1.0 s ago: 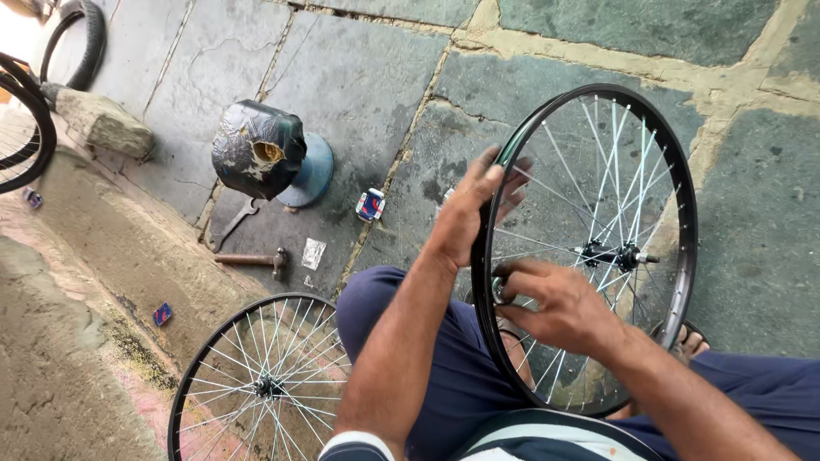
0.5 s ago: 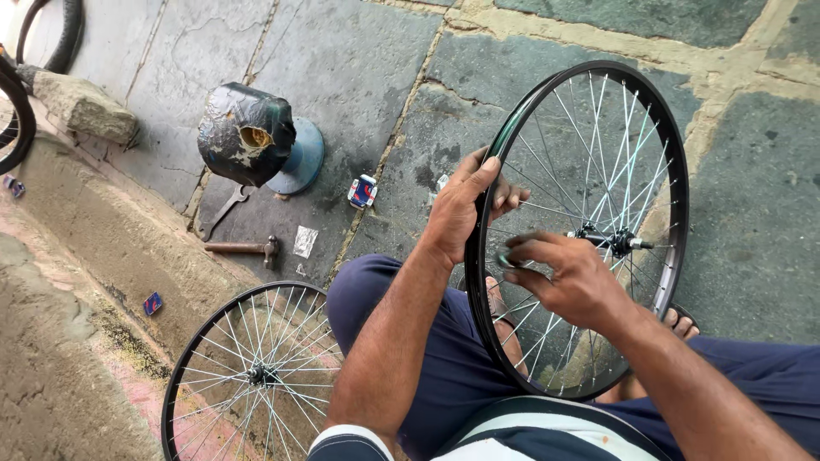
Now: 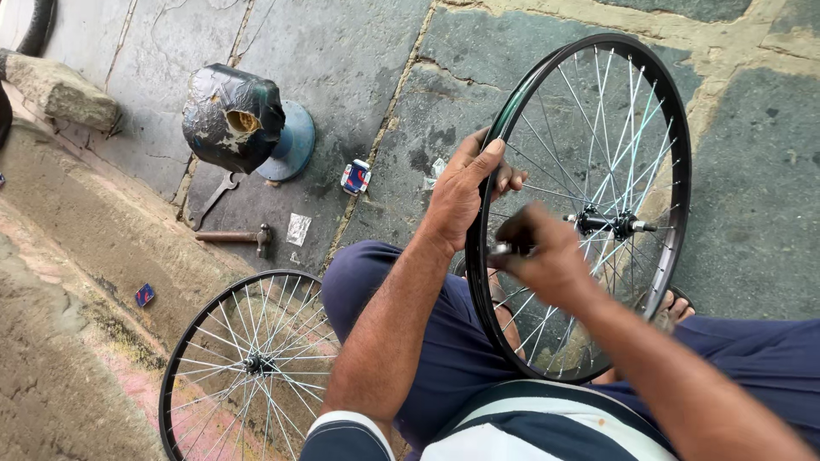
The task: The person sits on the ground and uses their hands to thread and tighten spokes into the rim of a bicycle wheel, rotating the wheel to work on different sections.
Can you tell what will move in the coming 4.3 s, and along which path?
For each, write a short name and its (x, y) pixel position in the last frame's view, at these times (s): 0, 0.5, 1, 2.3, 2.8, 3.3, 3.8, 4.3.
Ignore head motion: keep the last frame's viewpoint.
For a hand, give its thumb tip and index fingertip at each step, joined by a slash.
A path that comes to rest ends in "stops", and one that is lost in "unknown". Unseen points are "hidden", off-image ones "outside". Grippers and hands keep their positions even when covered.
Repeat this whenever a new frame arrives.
small round metal spoke wrench: (501, 248) (505, 258) (501, 264) (515, 270) (490, 251) (491, 256) (502, 258) (492, 256)
left hand: (495, 144)/(506, 130) (499, 149)/(509, 134) (500, 153)/(508, 137) (497, 180)/(495, 122) stops
right hand: (489, 258)/(497, 237) (492, 263)/(496, 243) (491, 264)/(492, 246) (515, 290)/(514, 274) (495, 255)/(488, 249) (482, 276)/(488, 255) (489, 274)/(497, 250) (491, 275)/(490, 244)

